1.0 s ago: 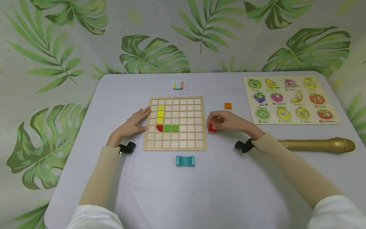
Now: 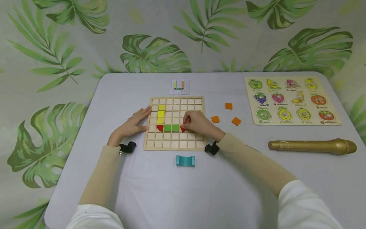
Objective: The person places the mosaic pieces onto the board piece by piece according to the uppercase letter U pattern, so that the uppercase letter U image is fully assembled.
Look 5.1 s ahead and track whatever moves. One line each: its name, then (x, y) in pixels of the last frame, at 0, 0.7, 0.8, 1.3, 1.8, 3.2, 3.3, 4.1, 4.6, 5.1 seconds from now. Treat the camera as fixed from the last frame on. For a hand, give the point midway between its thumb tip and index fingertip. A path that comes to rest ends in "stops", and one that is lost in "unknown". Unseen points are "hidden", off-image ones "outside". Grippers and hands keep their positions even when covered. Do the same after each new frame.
orange square tile: (216, 120) (216, 120) (216, 120) (216, 120) (215, 119) (184, 120) stops
right hand: (186, 125) (187, 123) (191, 121) (220, 112) (219, 117) (188, 117) (187, 118) (202, 115) (233, 112) (239, 118)

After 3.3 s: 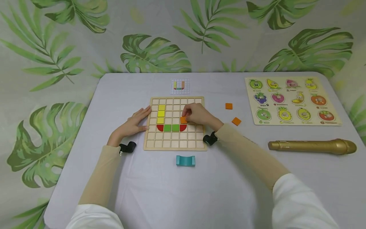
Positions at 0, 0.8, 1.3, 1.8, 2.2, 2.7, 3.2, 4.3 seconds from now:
orange square tile: (236, 122) (236, 122) (236, 122) (236, 122) (237, 121) (223, 117) (192, 113) (183, 114)
right hand: (187, 118) (202, 115) (233, 112) (239, 118) (238, 121) (225, 116) (195, 111) (206, 105)

